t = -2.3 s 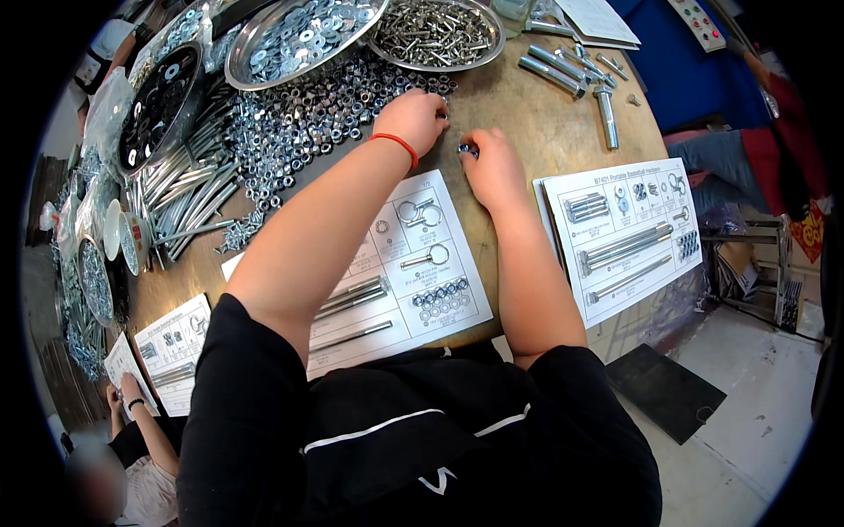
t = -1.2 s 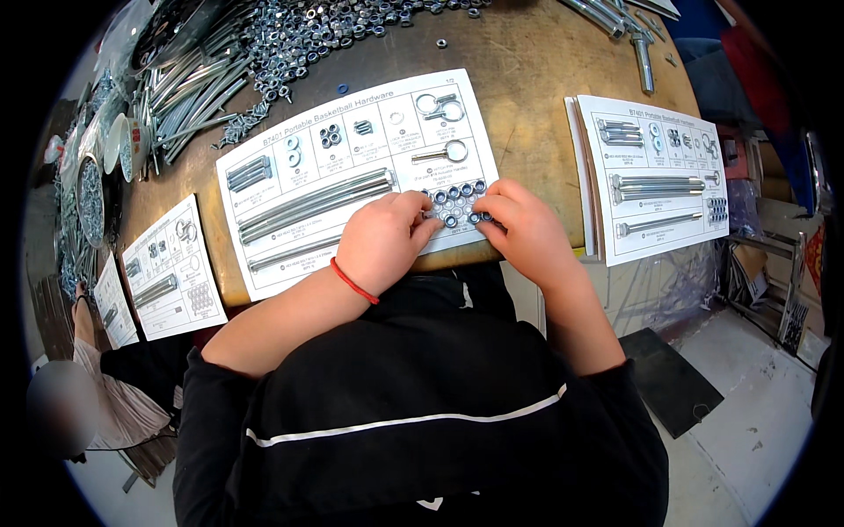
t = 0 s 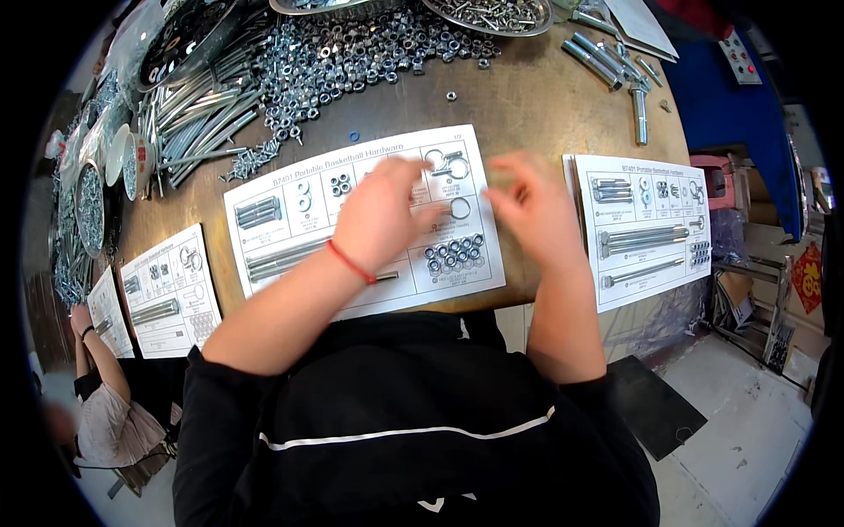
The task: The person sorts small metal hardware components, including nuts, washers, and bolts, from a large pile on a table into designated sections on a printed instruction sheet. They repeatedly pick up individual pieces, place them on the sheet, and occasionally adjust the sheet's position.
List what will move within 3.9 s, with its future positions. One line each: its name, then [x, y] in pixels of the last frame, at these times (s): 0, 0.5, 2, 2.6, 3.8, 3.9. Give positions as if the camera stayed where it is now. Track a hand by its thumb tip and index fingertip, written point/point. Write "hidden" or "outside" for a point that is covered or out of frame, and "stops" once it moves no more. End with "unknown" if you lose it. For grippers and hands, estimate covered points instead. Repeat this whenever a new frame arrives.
bunch of steel lock nuts: hidden [478, 75] [479, 90] [489, 102] [479, 273] [477, 273]
bunch of steel lock nuts: hidden hidden [441, 76] hidden [439, 281] [439, 282]
left hand: [441, 210]/[429, 169] [431, 75]/[423, 66] [437, 84]/[437, 70] [429, 93]/[426, 94] [441, 294]/[439, 260] [443, 293]/[440, 257]
right hand: [489, 202]/[492, 169] [473, 83]/[473, 65] [478, 97]/[471, 86] [490, 109]/[487, 100] [481, 284]/[493, 266] [478, 284]/[492, 266]

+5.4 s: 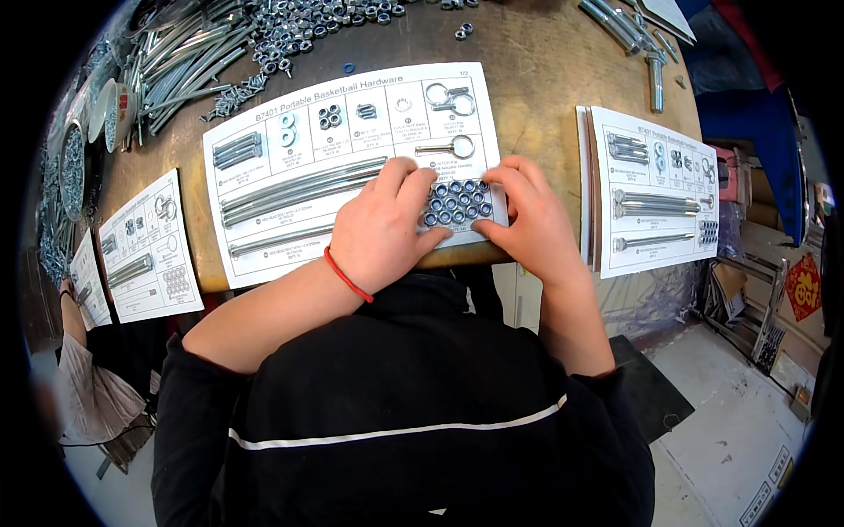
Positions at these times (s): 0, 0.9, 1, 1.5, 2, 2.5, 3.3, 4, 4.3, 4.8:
printed hardware sheet with parts: [353, 171] [347, 174] [347, 173] [370, 172] [633, 187] [663, 198] [657, 190] stops
printed hardware sheet with parts: [148, 250] [148, 250] [148, 250] [148, 250] [148, 250] [148, 250] [148, 250] [179, 246] [254, 206] [340, 169]
left hand: [440, 229]/[432, 192] [228, 214]/[221, 198] [198, 199]/[218, 186] [169, 200]/[210, 171] [473, 119]/[512, 117] [616, 182]/[619, 174] [141, 262]/[127, 254] [135, 321]/[135, 312] [184, 311]/[184, 308] [255, 290]/[241, 293]
right hand: [483, 222]/[490, 186] [485, 205]/[504, 170] [496, 189]/[508, 159] [567, 197]/[582, 168] [726, 220]/[727, 214] [735, 218]/[734, 214] [615, 45]/[609, 4] [223, 166]/[224, 141] [339, 94]/[344, 80] [376, 38]/[385, 28]

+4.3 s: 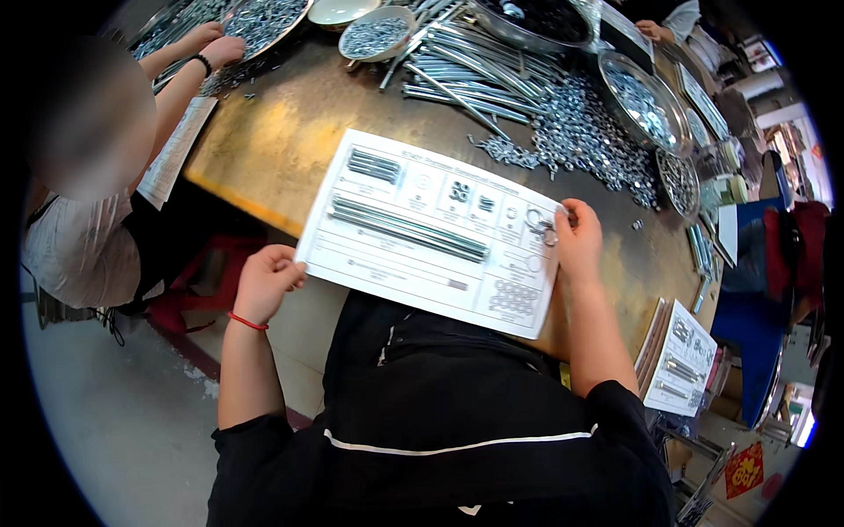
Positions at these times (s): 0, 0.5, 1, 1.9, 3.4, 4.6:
printed hardware sheet with parts: [433, 232] [522, 258] [517, 270] stops
long steel bolt: [462, 104] [462, 104] [477, 101] [507, 295] stops
metal pin with pull ring: hidden hidden hidden hidden [640, 310] [598, 294]
left hand: [301, 264]/[301, 260] [418, 303]/[398, 296] [405, 250]/[393, 236] [434, 288]/[434, 255] [411, 236]/[409, 231] [411, 234]/[409, 228]
right hand: [560, 213]/[565, 205] [603, 199]/[606, 194] [509, 141]/[509, 134] [571, 311]/[575, 303] [643, 313]/[641, 305] [607, 309]/[607, 300]

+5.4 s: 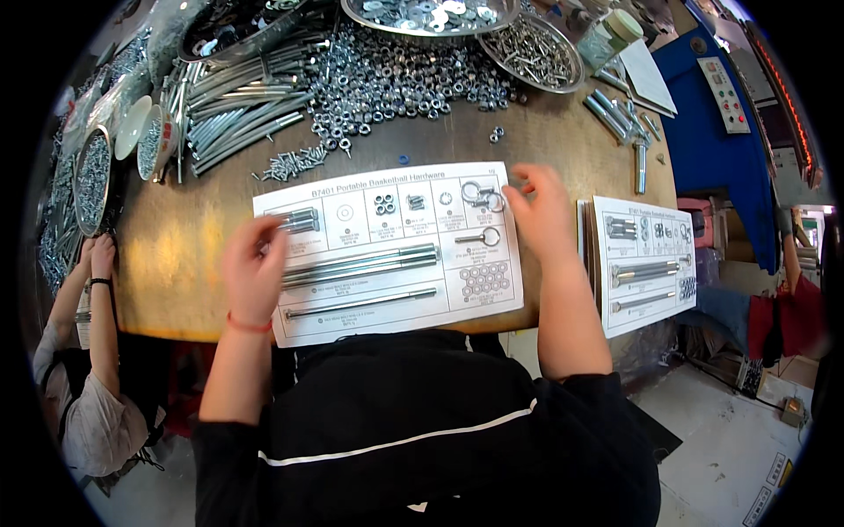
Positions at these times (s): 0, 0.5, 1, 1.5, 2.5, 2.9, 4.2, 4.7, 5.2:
bunch of steel lock nuts: hidden [447, 123] [461, 137] [442, 129] [463, 124] [457, 138] [504, 194] [488, 271] [488, 274]
bunch of steel lock nuts: hidden [427, 122] [427, 135] [417, 137] [419, 143] [406, 135] [427, 142] [479, 273] [472, 275]
left hand: [285, 232]/[284, 222] [427, 139]/[415, 125] [431, 144]/[419, 135] [424, 148]/[411, 137] [420, 160]/[407, 145] [409, 137]/[402, 138] [426, 147]/[424, 138] [469, 282]/[470, 266] [435, 128]/[424, 119]
right hand: [504, 191]/[512, 179] [444, 136]/[441, 118] [459, 146]/[459, 135] [442, 137]/[441, 123] [458, 135]/[463, 122] [455, 148]/[452, 128] [501, 202]/[499, 187] [494, 275]/[489, 261] [475, 119]/[489, 107]

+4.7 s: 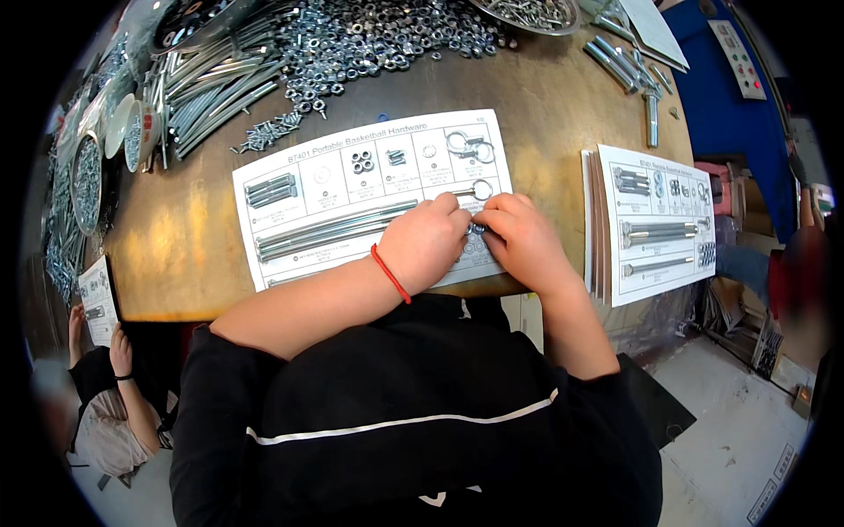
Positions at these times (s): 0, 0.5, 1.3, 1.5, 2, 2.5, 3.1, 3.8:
bunch of steel lock nuts: [467, 231] [458, 233] [444, 237] stops
left hand: [461, 242]/[462, 224] [415, 80]/[403, 73] [362, 140]/[350, 120] [338, 189]/[328, 169] [263, 238]/[265, 225] [137, 237]/[141, 216] [95, 297]/[94, 273] [101, 286]/[94, 285]
right hand: [489, 233]/[482, 218] [461, 69]/[477, 56] [501, 107]/[498, 99] [491, 120]/[486, 111] [424, 86]/[421, 80] [188, 206]/[163, 189] [301, 112]/[297, 93] [440, 87]/[442, 67]

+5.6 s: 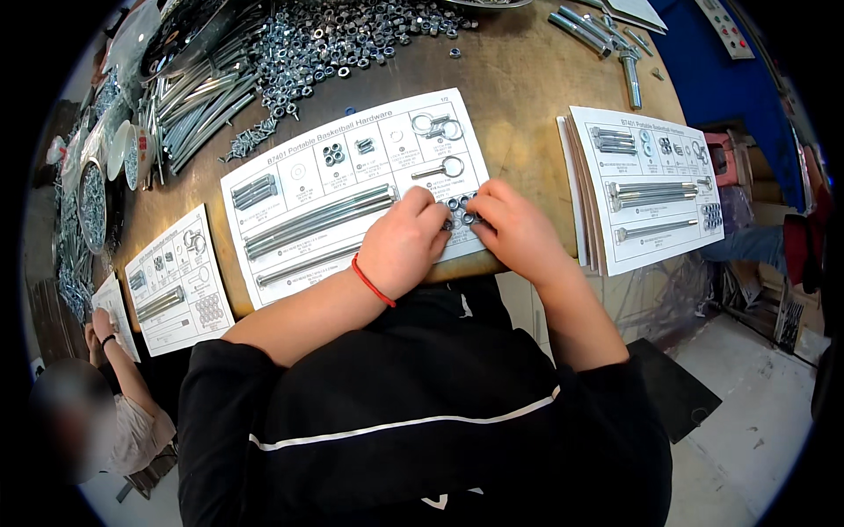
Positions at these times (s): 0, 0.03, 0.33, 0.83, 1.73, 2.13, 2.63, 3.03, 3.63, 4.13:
bunch of steel lock nuts: hidden hidden hidden hidden [419, 65] [409, 64] [447, 106] [464, 239] [468, 226] [460, 224]
bunch of steel lock nuts: hidden hidden hidden hidden [383, 70] [379, 78] [389, 135] [438, 243] [443, 231] [429, 236]
left hand: [446, 236]/[446, 216] [447, 234]/[445, 212] [447, 236]/[441, 199] [396, 73]/[376, 58] [388, 76]/[378, 75] [384, 85]/[375, 78] [398, 145]/[390, 129] [437, 257]/[435, 235] [449, 243]/[435, 193] [297, 262]/[271, 223]
right hand: [477, 230]/[472, 211] [476, 229]/[471, 206] [471, 222]/[462, 195] [441, 62]/[447, 46] [428, 75]/[422, 60] [416, 76]/[406, 63] [448, 119]/[443, 103] [475, 245]/[472, 227] [469, 236]/[493, 228] [452, 124]/[479, 112]

